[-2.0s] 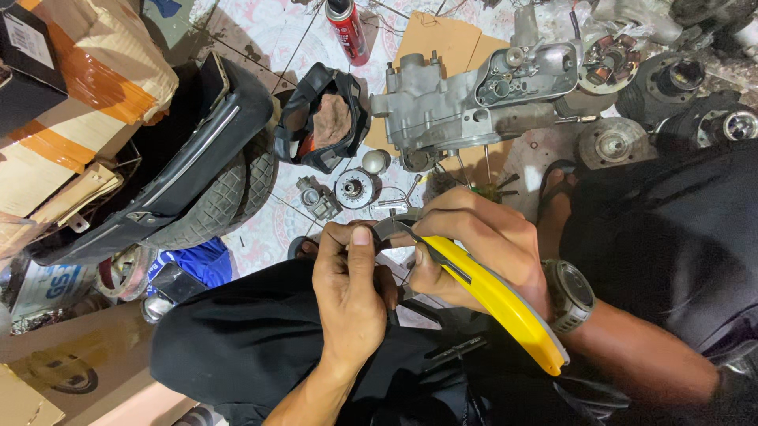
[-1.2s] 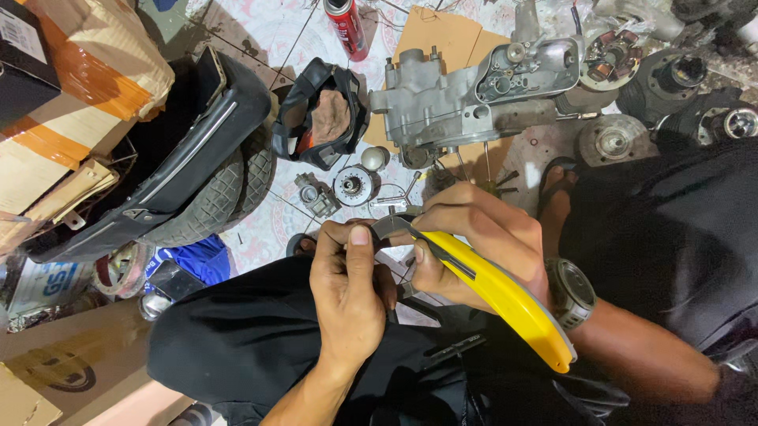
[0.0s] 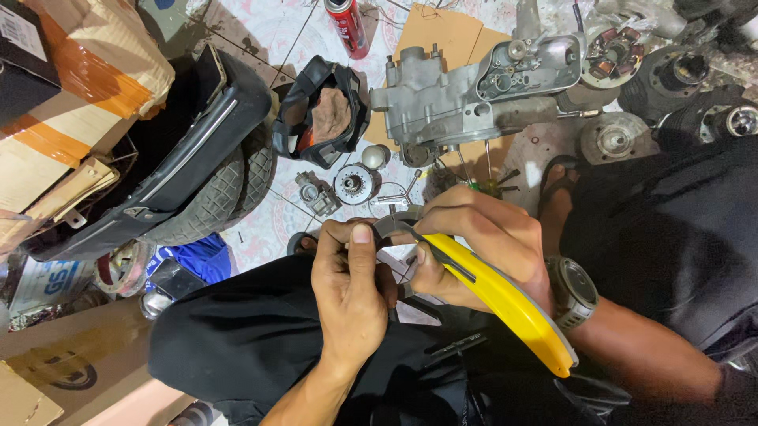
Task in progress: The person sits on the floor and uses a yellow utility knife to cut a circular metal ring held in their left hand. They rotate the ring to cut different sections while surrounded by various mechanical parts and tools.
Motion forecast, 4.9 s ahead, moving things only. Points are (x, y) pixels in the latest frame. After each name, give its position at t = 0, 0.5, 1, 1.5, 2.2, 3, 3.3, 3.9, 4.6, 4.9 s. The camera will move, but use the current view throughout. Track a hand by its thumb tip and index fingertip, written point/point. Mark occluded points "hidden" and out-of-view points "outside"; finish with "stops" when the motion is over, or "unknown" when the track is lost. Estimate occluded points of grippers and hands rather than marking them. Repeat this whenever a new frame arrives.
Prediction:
yellow utility knife: (501, 295) (504, 292) (507, 291) (505, 286) (496, 290) (495, 292) (493, 292) (528, 281) (520, 285) (513, 282)
left hand: (359, 231)/(367, 250) (360, 231)/(366, 250) (361, 231)/(365, 250) (358, 232)/(364, 249) (360, 231)/(366, 248) (358, 232)/(364, 249) (360, 233)/(366, 250) (357, 229)/(366, 241) (366, 219)/(380, 228) (377, 231)/(382, 227)
right hand: (415, 251)/(420, 229) (414, 249)/(419, 233) (414, 250)/(419, 234) (414, 250)/(416, 233) (412, 250)/(415, 227) (408, 250)/(410, 226) (407, 251)/(410, 226) (433, 244)/(437, 235) (423, 252)/(429, 228) (418, 246)/(427, 225)

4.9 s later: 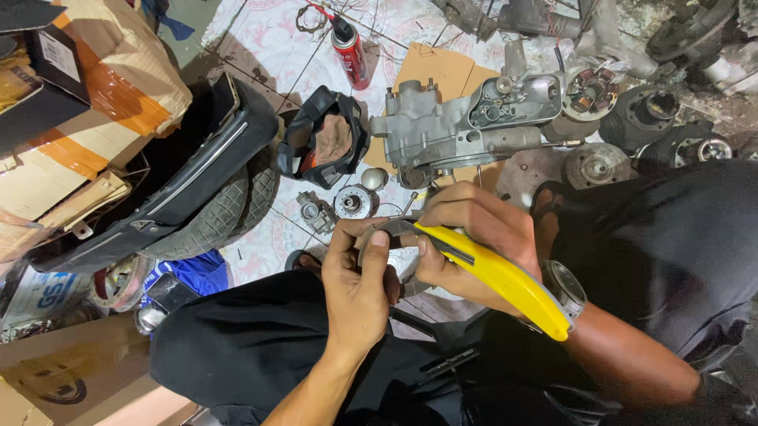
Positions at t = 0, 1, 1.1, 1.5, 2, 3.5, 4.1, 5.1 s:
yellow utility knife: (497, 272) (498, 278) (496, 278) (496, 276) (493, 279) (501, 273) (500, 272) (487, 284)
left hand: (380, 235)/(384, 233) (379, 236)/(380, 244) (379, 236)/(383, 242) (378, 236)/(382, 244) stops

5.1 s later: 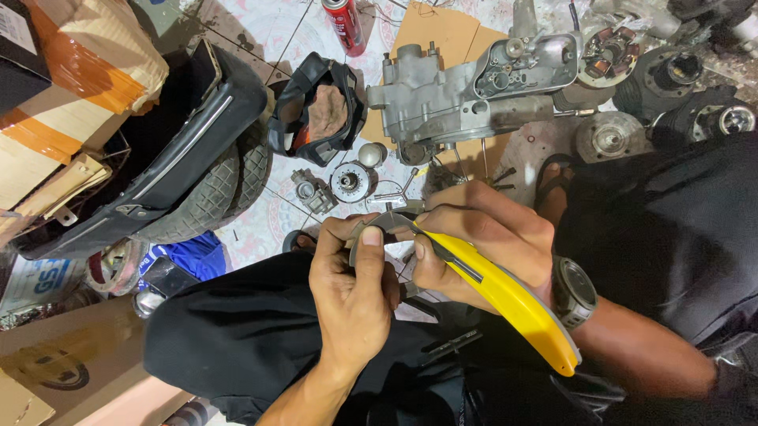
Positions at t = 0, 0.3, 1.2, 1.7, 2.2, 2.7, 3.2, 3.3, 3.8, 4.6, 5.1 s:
yellow utility knife: (503, 292) (506, 292) (508, 292) (513, 292) (519, 290) (514, 287) (513, 293) (514, 293) (530, 293) (517, 290) (518, 294)
right hand: (415, 244)/(424, 225) (419, 248)/(427, 229) (419, 245)/(430, 228) (421, 243)/(425, 232) (422, 243)/(433, 242) (421, 246)/(428, 241) (423, 238)/(430, 235) (423, 239)/(430, 233) (426, 251)/(440, 243) (423, 240)/(430, 236) (422, 247)/(430, 244)

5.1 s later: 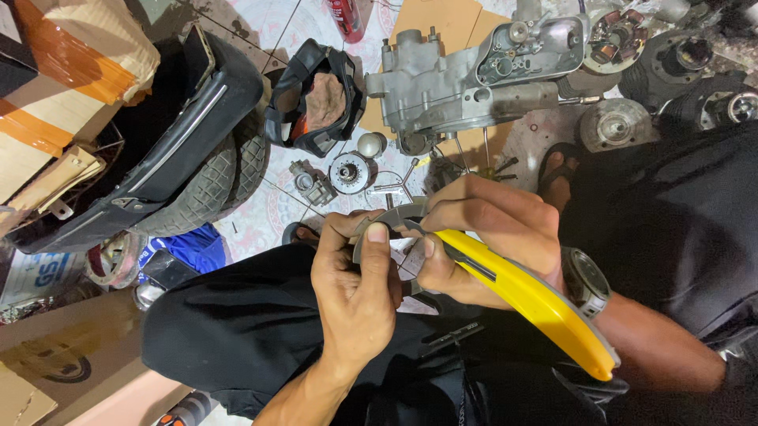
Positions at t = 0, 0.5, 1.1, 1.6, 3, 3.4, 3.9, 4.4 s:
yellow utility knife: (523, 292) (531, 288) (532, 278) (527, 278) (523, 295) (524, 289) (526, 287) (520, 292)

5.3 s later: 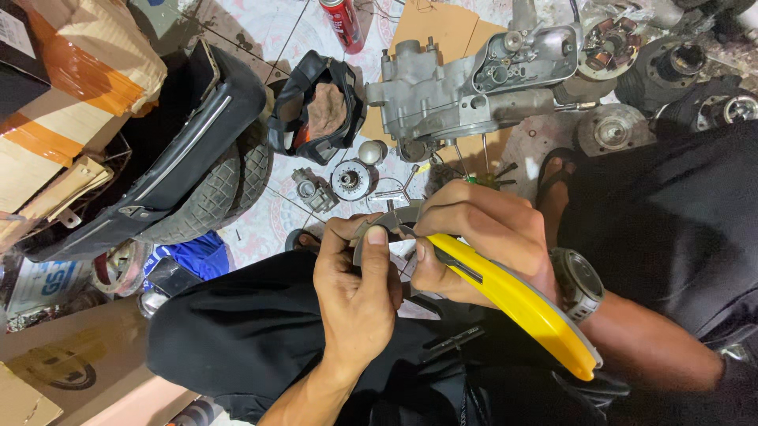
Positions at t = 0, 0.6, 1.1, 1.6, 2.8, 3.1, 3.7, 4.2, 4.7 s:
yellow utility knife: (510, 295) (519, 282) (505, 289) (507, 291) (514, 276) stops
right hand: (414, 247)/(417, 232) (416, 239)/(422, 222) (411, 241)/(426, 234) (414, 238)/(419, 231) (412, 236)/(418, 225) (413, 237)/(422, 226) (415, 235)/(430, 232) (418, 238)/(423, 222) (422, 232)/(427, 216)

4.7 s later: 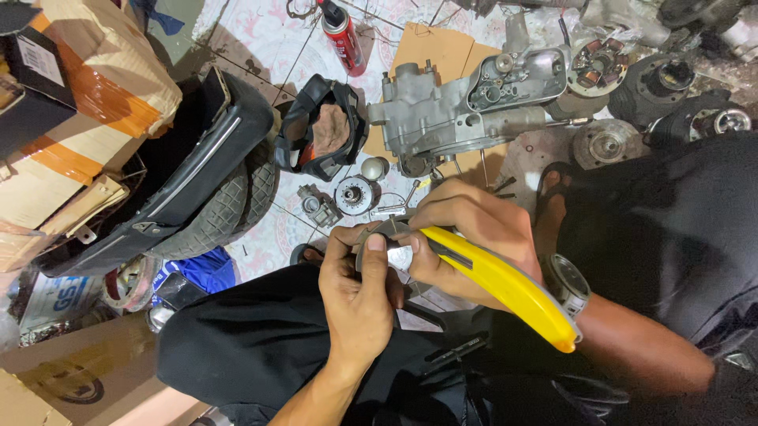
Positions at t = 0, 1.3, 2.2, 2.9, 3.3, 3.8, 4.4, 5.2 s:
yellow utility knife: (499, 279) (520, 268) (501, 191) (487, 218) (474, 231) (475, 229) (490, 218) (481, 229)
grey metal clutch ring: (397, 258) (390, 256) (382, 274) stops
left hand: (376, 238)/(381, 241) (368, 238)/(376, 216) (363, 240)/(369, 224) (365, 237)/(371, 220) (369, 236)/(366, 232) stops
right hand: (412, 238)/(417, 224) (417, 232)/(423, 215) (413, 217)/(417, 219) (404, 232)/(419, 224) (394, 249)/(411, 227) (394, 248)/(409, 227) (407, 230)/(421, 214) (400, 242)/(415, 225)

